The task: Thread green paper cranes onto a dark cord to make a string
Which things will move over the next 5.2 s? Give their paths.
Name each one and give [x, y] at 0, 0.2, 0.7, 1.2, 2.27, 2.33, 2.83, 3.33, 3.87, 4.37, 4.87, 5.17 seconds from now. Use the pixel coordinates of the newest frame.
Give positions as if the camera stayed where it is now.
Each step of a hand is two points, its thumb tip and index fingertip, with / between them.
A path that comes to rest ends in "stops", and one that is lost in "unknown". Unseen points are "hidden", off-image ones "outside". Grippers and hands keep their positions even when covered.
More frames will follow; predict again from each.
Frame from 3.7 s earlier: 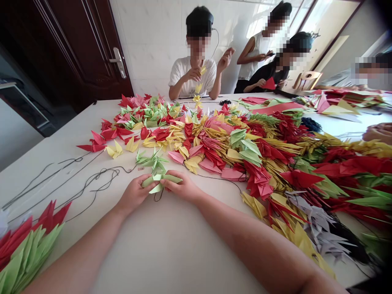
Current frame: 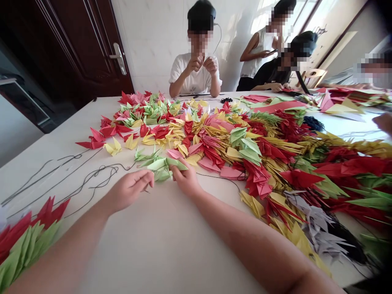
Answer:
string of green paper cranes on dark cord: [159, 166] [160, 163] [159, 168] [147, 185] [161, 167] [164, 172] [175, 184] [176, 186] [167, 187] stops
right hand: [171, 165]/[172, 171] [171, 166]/[172, 171] [173, 165]/[173, 158] [158, 154]/[155, 173] [222, 122]/[209, 129] [223, 141]/[213, 145] [219, 164]/[211, 166] [223, 161]/[214, 164] [236, 158]/[227, 160] [227, 160]/[220, 166] [233, 158]/[226, 164] [232, 159]/[227, 164]

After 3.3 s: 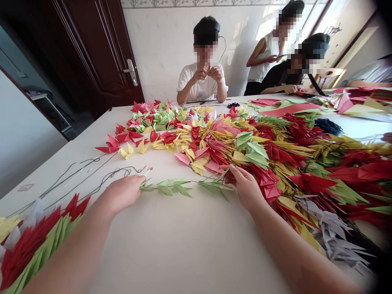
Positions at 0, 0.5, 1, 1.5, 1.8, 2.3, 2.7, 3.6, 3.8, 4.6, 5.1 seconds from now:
string of green paper cranes on dark cord: [184, 188] [176, 188] [179, 189] [177, 190] [178, 190] [174, 187] [178, 188] [177, 184] [176, 183] [175, 185] [172, 187]
left hand: [138, 189]/[139, 192] [126, 190]/[131, 192] [140, 185]/[133, 193] [128, 186]/[139, 185] [132, 186]/[140, 180] [144, 200]/[130, 181] [161, 203]/[146, 178] [212, 206]/[196, 178] [219, 203]/[202, 173] [148, 187]/[140, 171] [141, 185]/[140, 176]
right hand: [229, 165]/[220, 167] [241, 161]/[233, 163] [233, 164]/[226, 169] [238, 161]/[232, 167] [238, 162]/[233, 167] [234, 164]/[227, 171] [234, 164]/[227, 171] [233, 163]/[226, 172] [233, 163]/[226, 171] [229, 165]/[222, 173] [225, 167]/[220, 175]

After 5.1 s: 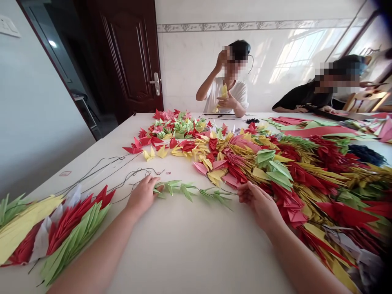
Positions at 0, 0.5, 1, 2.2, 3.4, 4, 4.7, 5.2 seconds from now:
left hand: [161, 185]/[159, 177] [163, 202]/[147, 175] [163, 194]/[149, 173] [214, 224]/[208, 193] [154, 170]/[155, 168] [160, 185]/[148, 169] [167, 192]/[155, 181] [178, 199]/[168, 177]

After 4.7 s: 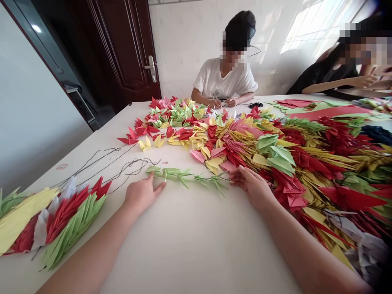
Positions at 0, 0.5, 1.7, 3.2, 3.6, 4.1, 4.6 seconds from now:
left hand: [163, 182]/[151, 171] [174, 189]/[164, 167] [228, 214]/[223, 185] [150, 173]/[154, 175] [147, 171]/[152, 168] [153, 179]/[156, 171] [150, 180]/[160, 174]
right hand: [239, 166]/[232, 172] [238, 167]/[231, 173] [241, 166]/[234, 174] [239, 171]/[233, 177] [255, 163]/[248, 167] [248, 170]/[243, 174] [250, 170]/[244, 175]

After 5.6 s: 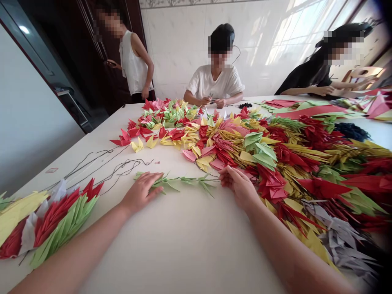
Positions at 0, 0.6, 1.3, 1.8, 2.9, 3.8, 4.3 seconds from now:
string of green paper cranes on dark cord: [178, 182] [182, 181] [182, 176] [186, 177] [182, 177] [171, 176] [174, 176]
left hand: [161, 187]/[163, 174] [155, 186]/[158, 174] [172, 178]/[172, 175] [190, 183]/[194, 164] [177, 191]/[176, 169] [138, 178]/[141, 168] [141, 180]/[144, 171]
right hand: [226, 165]/[221, 173] [226, 164]/[221, 171] [226, 162]/[222, 171] [223, 162]/[218, 171] [233, 159]/[226, 166] [219, 167]/[216, 174] [228, 163]/[223, 169]

